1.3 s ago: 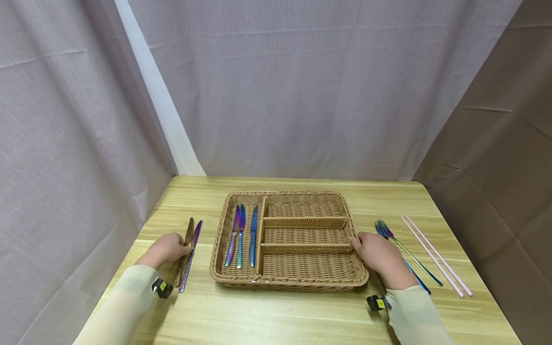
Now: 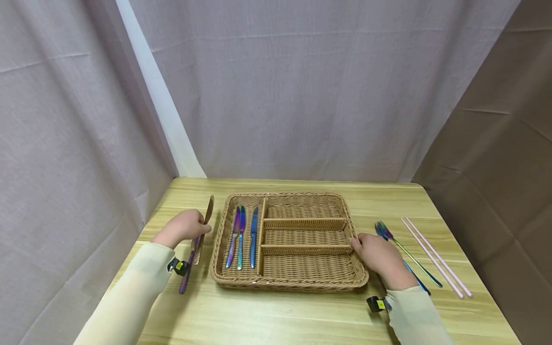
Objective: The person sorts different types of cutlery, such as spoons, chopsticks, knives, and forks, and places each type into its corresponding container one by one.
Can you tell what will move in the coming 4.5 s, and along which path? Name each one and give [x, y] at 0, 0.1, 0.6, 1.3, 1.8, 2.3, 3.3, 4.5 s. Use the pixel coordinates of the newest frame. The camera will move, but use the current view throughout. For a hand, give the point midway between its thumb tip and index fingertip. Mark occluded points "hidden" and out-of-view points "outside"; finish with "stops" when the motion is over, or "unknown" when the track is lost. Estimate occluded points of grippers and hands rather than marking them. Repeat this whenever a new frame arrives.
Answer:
gold table knife: [204, 229] [206, 227] [223, 220] [240, 229] [241, 232] [245, 236] stops
left hand: [215, 229] [216, 227] [230, 219] [250, 228] [253, 230] [257, 235] stops

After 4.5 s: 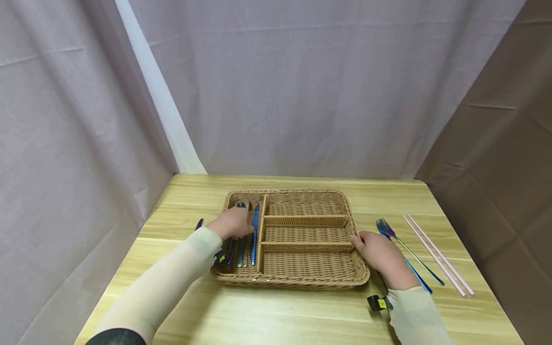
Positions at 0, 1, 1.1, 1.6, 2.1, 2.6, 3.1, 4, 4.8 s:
iridescent purple table knife: [199, 224] [199, 224] [199, 224] [199, 224] [199, 224] [192, 254] [193, 253] [192, 252] [197, 237]
left hand: [259, 231] [229, 223] [225, 223] [209, 230] [200, 245] [204, 253] [204, 254] [205, 254] [208, 237]

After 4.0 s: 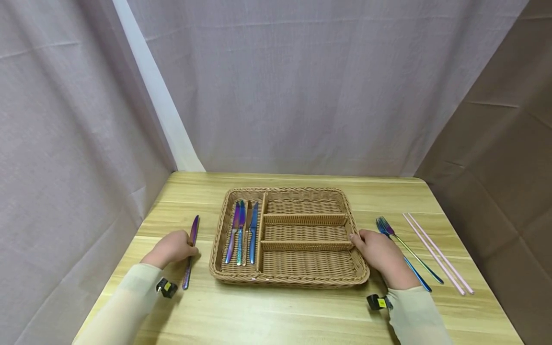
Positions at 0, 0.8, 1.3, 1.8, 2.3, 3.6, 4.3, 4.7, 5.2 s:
iridescent purple table knife: [191, 251] [196, 236] [210, 223] [222, 220] [231, 222] [244, 227] stops
left hand: [204, 252] [207, 236] [220, 223] [231, 219] [241, 222] [257, 226] [258, 230] stops

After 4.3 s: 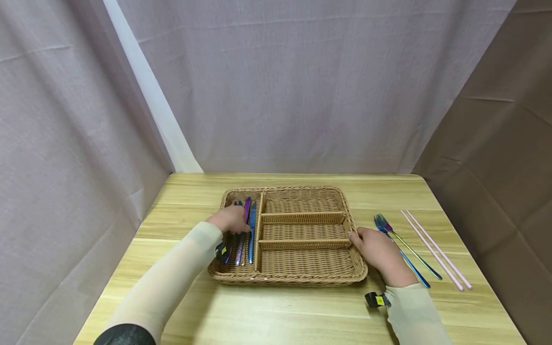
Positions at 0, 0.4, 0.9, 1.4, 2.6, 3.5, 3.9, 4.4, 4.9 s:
left hand: [256, 230] [256, 232] [256, 231] [255, 225] [233, 206] stops
right hand: [360, 237] [361, 238] [360, 238] [360, 237] [361, 238] [360, 238] [358, 237] [388, 217] [395, 240]

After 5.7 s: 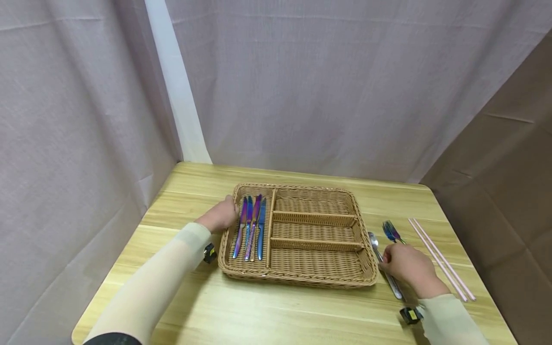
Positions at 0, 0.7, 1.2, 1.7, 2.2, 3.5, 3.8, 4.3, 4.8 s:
silver spoon with wide handle: [383, 265] [387, 266] [390, 262] [402, 245] [385, 239] [313, 256] [312, 262] [309, 267] [309, 267]
right hand: [393, 264] [396, 268] [398, 263] [409, 247] [393, 244] [328, 258] [325, 264] [323, 269] [323, 270]

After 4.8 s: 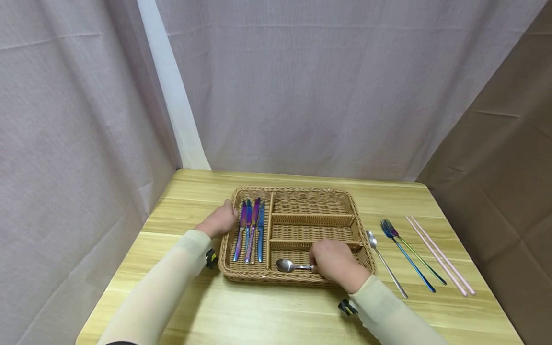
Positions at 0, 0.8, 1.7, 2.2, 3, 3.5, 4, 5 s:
silver spoon with thin handle: [386, 265] [386, 265] [386, 265] [386, 264] [385, 264] [385, 262] [389, 250] [353, 235]
right hand: [323, 269] [331, 254] [388, 243] [391, 258] [395, 263] [396, 259] [395, 248] [361, 237]

